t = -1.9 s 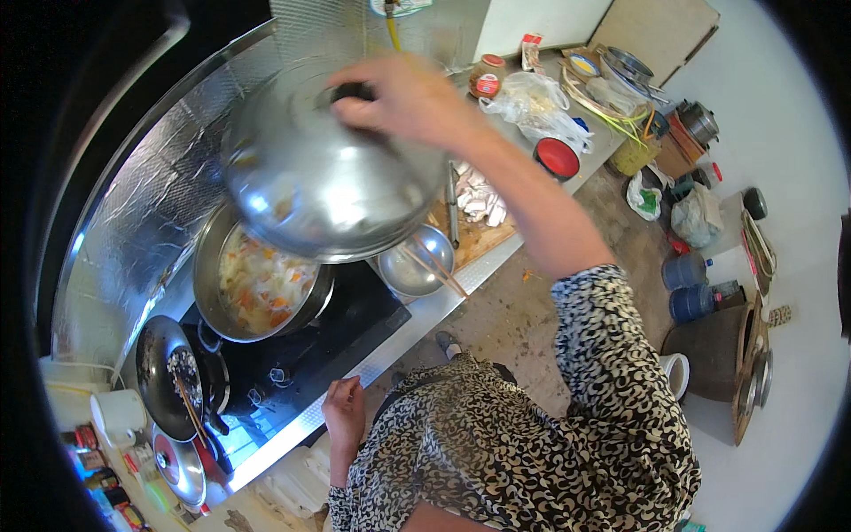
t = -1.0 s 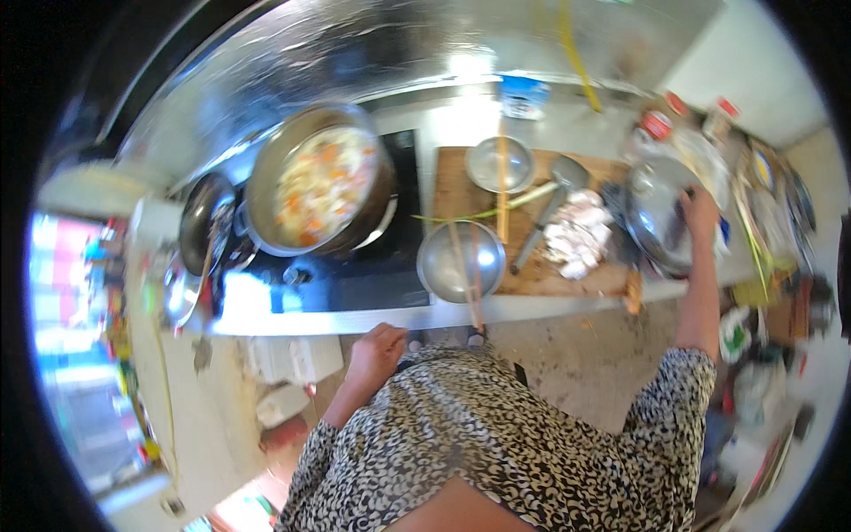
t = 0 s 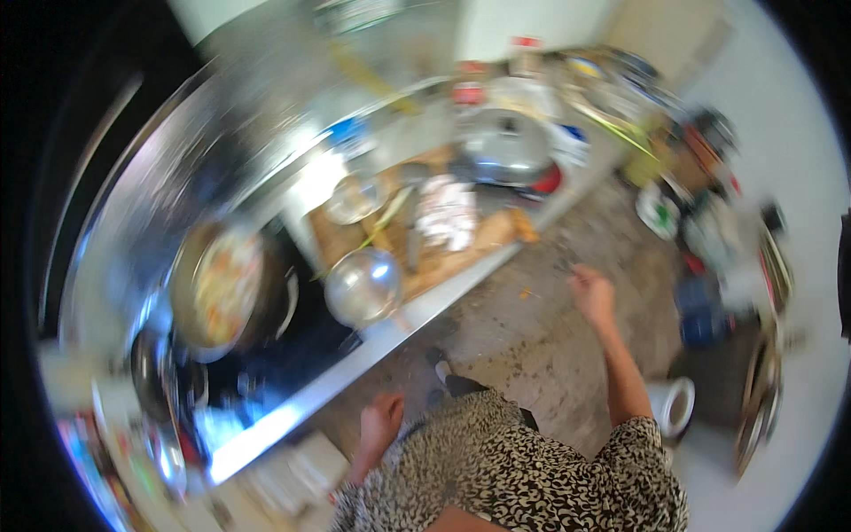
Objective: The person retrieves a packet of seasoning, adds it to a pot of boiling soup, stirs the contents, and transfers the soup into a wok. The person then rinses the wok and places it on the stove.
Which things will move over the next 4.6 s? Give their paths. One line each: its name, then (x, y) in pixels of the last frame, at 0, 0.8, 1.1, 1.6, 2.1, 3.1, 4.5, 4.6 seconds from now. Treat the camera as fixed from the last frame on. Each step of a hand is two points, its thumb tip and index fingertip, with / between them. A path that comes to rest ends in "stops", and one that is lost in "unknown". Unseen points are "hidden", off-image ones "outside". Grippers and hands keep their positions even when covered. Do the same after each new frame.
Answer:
left hand: (404, 404)/(403, 397) (592, 409)/(600, 391) (629, 376)/(632, 362) (667, 337)/(674, 328) (580, 233)/(572, 233) (497, 283)/(494, 281) (455, 270)/(459, 258) (455, 273)/(459, 262)
right hand: (576, 285)/(579, 274) (533, 359)/(532, 350) (587, 343)/(583, 336) (635, 295)/(630, 290) (646, 245)/(643, 245) (638, 220)/(632, 218) (619, 289)/(613, 286) (619, 288)/(613, 284)

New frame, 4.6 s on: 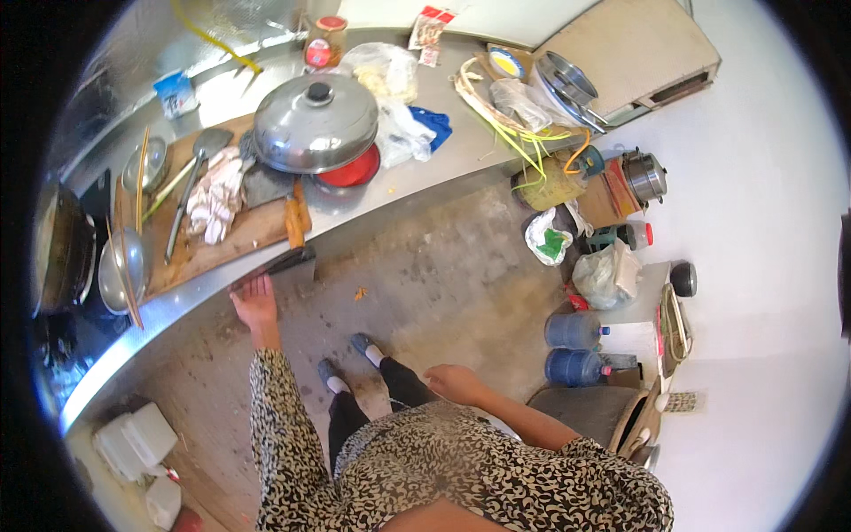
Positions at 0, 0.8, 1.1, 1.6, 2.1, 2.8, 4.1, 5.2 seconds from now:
long steel ladle: (582, 112) (582, 112) (582, 112) (564, 106) (567, 108) (597, 120) (475, 403) outside
grey cabinet door: (273, 270) hidden hidden hidden hidden hidden (391, 352) hidden
left hand: (232, 290)/(244, 275) (233, 294)/(242, 286) (342, 285)/(350, 288) (523, 144)/(519, 144) (548, 71)/(548, 75) (542, 71)/(539, 73) (477, 359)/(470, 353) outside
right hand: (431, 385)/(427, 375) (588, 205)/(587, 202) (599, 144)/(599, 142) (586, 124)/(584, 121) (583, 122)/(581, 119) (624, 141)/(623, 132) (512, 344)/(503, 357) outside

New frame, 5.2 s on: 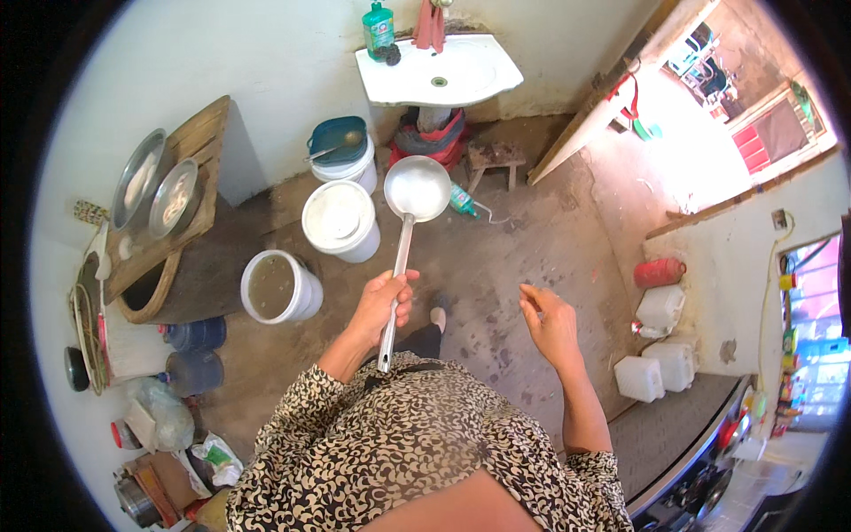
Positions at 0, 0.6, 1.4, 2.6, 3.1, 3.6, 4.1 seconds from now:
long steel ladle: (406, 237) (441, 100) (445, 64) (439, 70) (434, 83) (440, 103) (444, 134)
left hand: (405, 277)/(417, 278) (442, 119)/(451, 125) (448, 73)/(456, 79) (435, 89)/(428, 85) (426, 102)/(421, 92) (438, 123)/(437, 125) (441, 151)/(448, 160)
right hand: (524, 306)/(526, 291) (505, 54)/(506, 48) (445, 14)/(453, 10) (448, 19)/(452, 10) (434, 71)/(430, 69) (459, 81)/(462, 80) (445, 118)/(440, 125)

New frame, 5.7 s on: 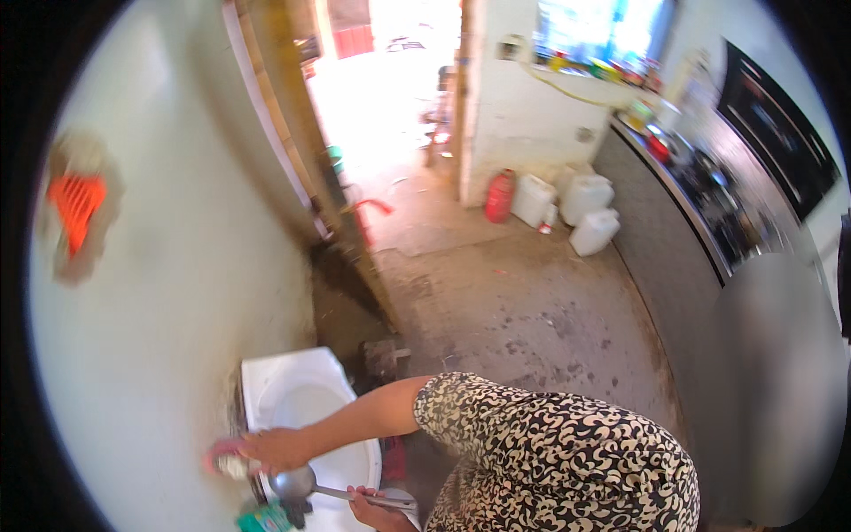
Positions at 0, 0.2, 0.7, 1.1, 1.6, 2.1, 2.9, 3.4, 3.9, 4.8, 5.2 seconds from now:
long steel ladle: (327, 491) (345, 423) (479, 206) (592, 375) (601, 402) (626, 404) (646, 425) (694, 412) (811, 314) (774, 239) (766, 233)
left hand: (349, 490)/(350, 482) (366, 422)/(369, 409) (482, 242)/(489, 240) (536, 243)/(540, 245) (595, 210)/(597, 212) (652, 249)/(654, 250) (710, 274)/(709, 278) (719, 265)/(719, 269) (720, 257)/(720, 261) (724, 243)/(723, 246) (722, 242)/(721, 245)
right hand: (272, 469)/(259, 457) (363, 421)/(374, 414) (498, 256)/(501, 249) (577, 391)/(581, 394) (587, 405)/(588, 414) (604, 391)/(598, 397) (633, 404)/(629, 405) (678, 394)/(673, 393) (792, 305)/(795, 317) (788, 257)/(787, 255) (778, 256)/(778, 252)

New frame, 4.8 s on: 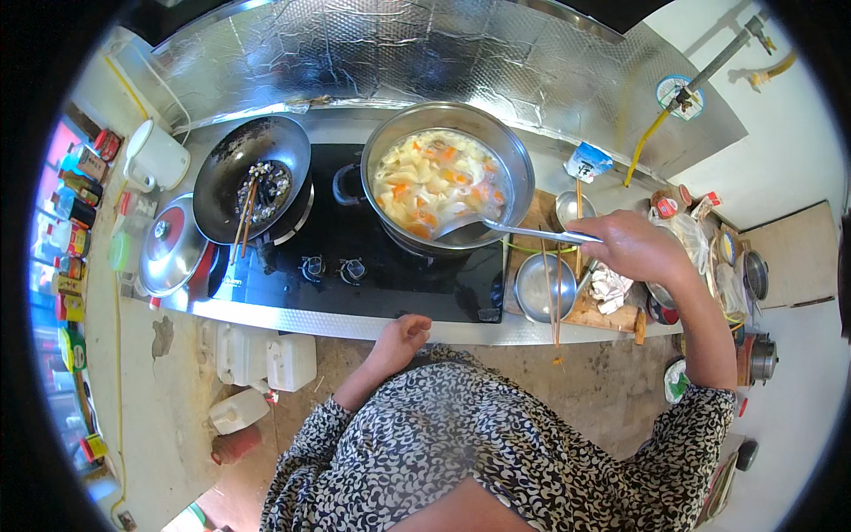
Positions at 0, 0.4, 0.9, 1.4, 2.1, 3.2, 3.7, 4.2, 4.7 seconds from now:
long steel ladle: (505, 229) (469, 220) (460, 169) (499, 160) (472, 203) (528, 159) (539, 185) (485, 215) (465, 171)
right hand: (586, 253)/(572, 227) (549, 252)/(533, 225) (523, 212)/(514, 184) (544, 191)/(541, 179) (526, 211)/(529, 228) (574, 207)/(568, 209) (635, 203)/(614, 178) (573, 252)/(554, 222) (525, 219)/(518, 193)

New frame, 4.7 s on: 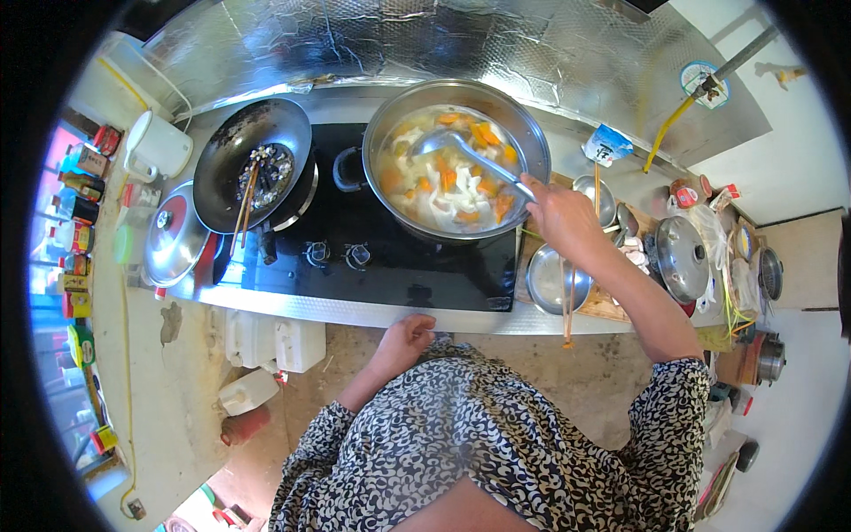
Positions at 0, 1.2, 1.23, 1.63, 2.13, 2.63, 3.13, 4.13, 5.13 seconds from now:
steel pot lid with black knob: (681, 259) (681, 259) (681, 259) (681, 259) (681, 259) (681, 259) (684, 255) (679, 192) (557, 92)
long steel ladle: (473, 156) (552, 172) (553, 168) (537, 187) (500, 190) (475, 228) (491, 229) (373, 197) (314, 215)
left hand: (430, 335)/(430, 323) (439, 335)/(439, 324) (440, 335)/(440, 324) (446, 336)/(448, 325) (466, 326)/(473, 310) (497, 308)/(504, 295) (520, 306)/(514, 289) (411, 311)/(412, 288) (342, 338)/(346, 315)
right hand: (537, 208)/(530, 179) (588, 246)/(586, 239) (591, 247)/(587, 235) (571, 273)/(574, 226) (527, 302)/(545, 255) (497, 338)/(532, 289) (690, 261)/(700, 254) (715, 200)/(716, 178) (590, 74)/(581, 58)

